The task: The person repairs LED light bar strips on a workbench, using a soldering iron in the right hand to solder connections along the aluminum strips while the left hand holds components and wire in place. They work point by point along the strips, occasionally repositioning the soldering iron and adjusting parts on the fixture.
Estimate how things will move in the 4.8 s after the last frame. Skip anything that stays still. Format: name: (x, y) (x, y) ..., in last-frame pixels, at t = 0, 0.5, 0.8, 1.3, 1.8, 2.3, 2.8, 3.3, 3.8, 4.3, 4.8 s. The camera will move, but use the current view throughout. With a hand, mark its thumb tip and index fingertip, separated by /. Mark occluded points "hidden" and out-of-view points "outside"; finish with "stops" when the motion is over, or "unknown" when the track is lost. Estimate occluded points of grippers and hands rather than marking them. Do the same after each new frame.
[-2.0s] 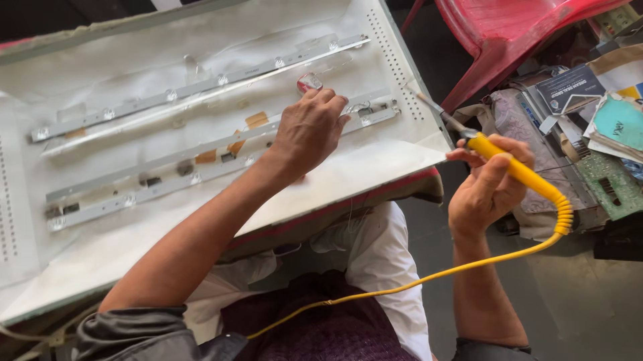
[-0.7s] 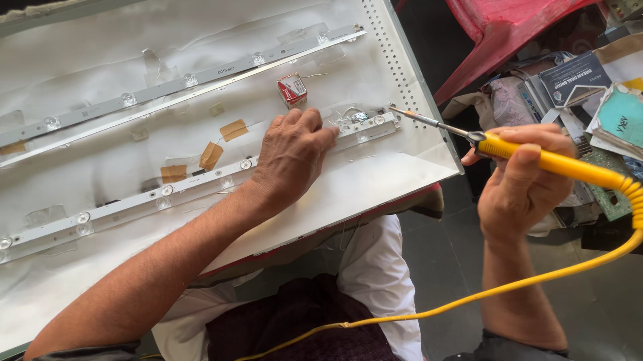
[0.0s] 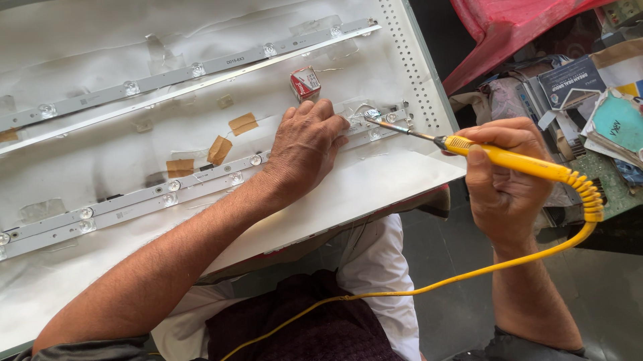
yellow soldering iron: (472, 149) (459, 161) (456, 162) (449, 168) (444, 167) (444, 167) (443, 167) (438, 172) (441, 168) (462, 172) (457, 183)
right hand: (474, 148)/(474, 139) (457, 159)/(461, 158) (452, 159)/(458, 157) (447, 167)/(454, 162) (442, 168)/(447, 162) (442, 168)/(447, 162) (443, 169)/(448, 163) (435, 172)/(442, 165) (440, 167)/(444, 163) (464, 169)/(469, 169) (455, 179)/(465, 178)

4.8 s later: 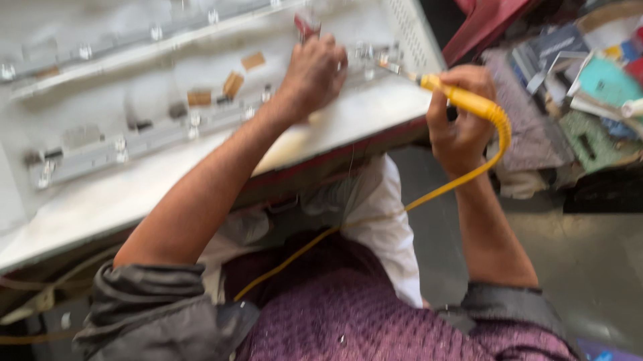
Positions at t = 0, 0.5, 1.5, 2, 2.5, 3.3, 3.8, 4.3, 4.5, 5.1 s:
yellow soldering iron: (440, 87) (437, 93) (435, 94) (433, 94) (425, 98) (420, 105) (428, 103) (426, 104) (424, 105) (432, 102)
right hand: (438, 85)/(446, 81) (436, 92)/(444, 88) (435, 94)/(443, 93) (431, 92)/(440, 93) (424, 98)/(434, 100) (416, 106)/(426, 101) (427, 104)/(437, 99) (425, 107)/(436, 101) (423, 109)/(433, 103) (432, 105)/(440, 99)

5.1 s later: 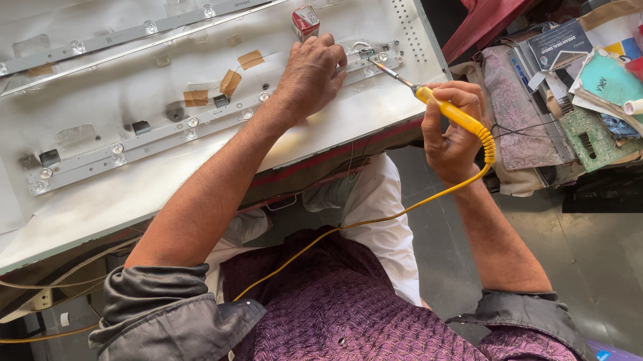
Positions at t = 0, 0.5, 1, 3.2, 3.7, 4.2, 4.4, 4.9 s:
yellow soldering iron: (429, 98) (425, 93) (429, 85) (293, 61) (81, 135) (401, 46) (443, 14) outside
aluminum LED strip with round lenses: (218, 113) (218, 113) (218, 112) hidden outside hidden hidden hidden
right hand: (429, 101)/(437, 95) (424, 97)/(431, 92) (427, 88)/(437, 84) (303, 83)/(291, 58) (106, 155)/(59, 141) (384, 69)/(373, 58) (410, 42)/(408, 38) (377, 47)/(385, 29)

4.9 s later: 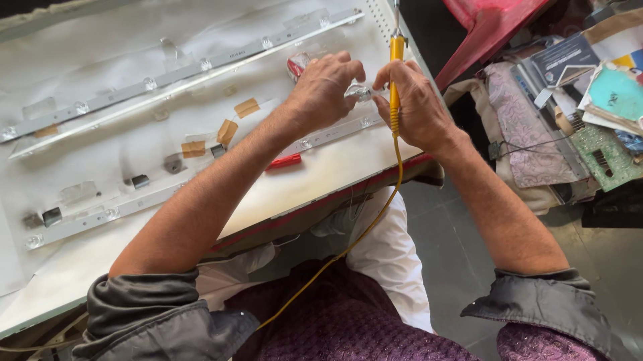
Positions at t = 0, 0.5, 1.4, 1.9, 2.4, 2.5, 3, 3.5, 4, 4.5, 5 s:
yellow soldering iron: (397, 55) (384, 55) (391, 42) (400, 54) (384, 90) (383, 88) (387, 73) (387, 61) (389, 62) (390, 66) (380, 57)
left hand: (359, 102)/(360, 81) (358, 104)/(360, 86) (357, 99)/(352, 93) (356, 98)/(355, 96) (360, 97)/(358, 95) (361, 95)/(358, 94) (361, 95)/(361, 95) (362, 88)/(363, 92) (365, 87)/(366, 92) (366, 88)/(366, 91) (373, 91)/(370, 88)
right hand: (374, 98)/(381, 84) (366, 99)/(369, 85) (373, 81)/(378, 70) (380, 88)/(385, 75) (372, 101)/(371, 85) (374, 99)/(371, 84) (372, 94)/(372, 80) (363, 102)/(371, 82) (369, 95)/(371, 83) (374, 93)/(376, 89) (372, 91)/(377, 86)

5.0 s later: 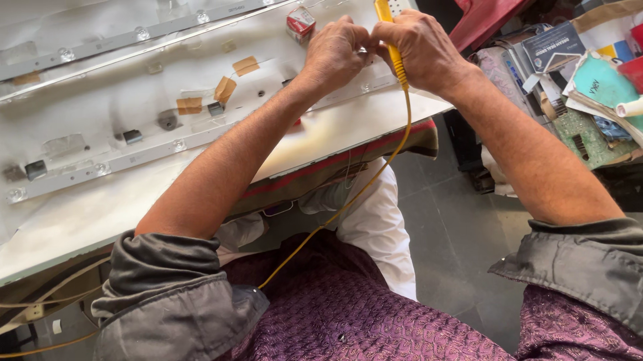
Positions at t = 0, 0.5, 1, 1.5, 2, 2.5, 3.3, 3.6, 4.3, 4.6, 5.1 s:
yellow soldering iron: (384, 14) (393, 14) (395, 16) (396, 19) (397, 19) stops
thin white wires: (366, 51) (373, 50) (373, 49) (375, 51) stops
right hand: (374, 51)/(378, 44) (379, 49)/(385, 46) (380, 50)/(384, 43) (384, 51)/(384, 46) stops

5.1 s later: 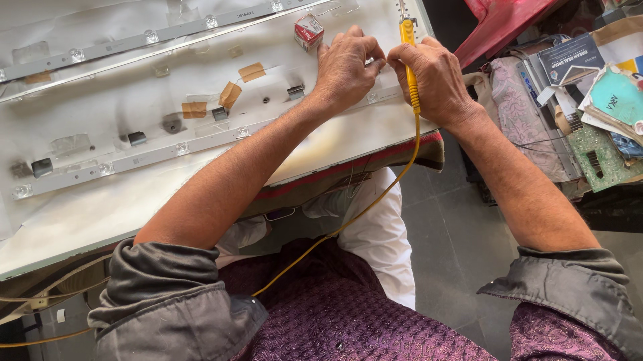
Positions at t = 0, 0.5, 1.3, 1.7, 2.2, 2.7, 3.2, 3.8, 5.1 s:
yellow soldering iron: (407, 34) (417, 25) (406, 25) (408, 27) (411, 28) (409, 26) (406, 32) (402, 33) (423, 57)
thin white wires: (385, 62) (390, 55) (385, 54) (387, 57) (386, 59) (389, 58) (388, 60) (386, 62) (393, 75)
right hand: (393, 62)/(393, 62) (396, 55)/(400, 49) (397, 59)/(393, 53) (400, 61)/(396, 57) (394, 54)/(396, 55) (393, 59)/(394, 51) (403, 65)/(396, 59) (401, 63)/(393, 56) (403, 103)/(406, 81)

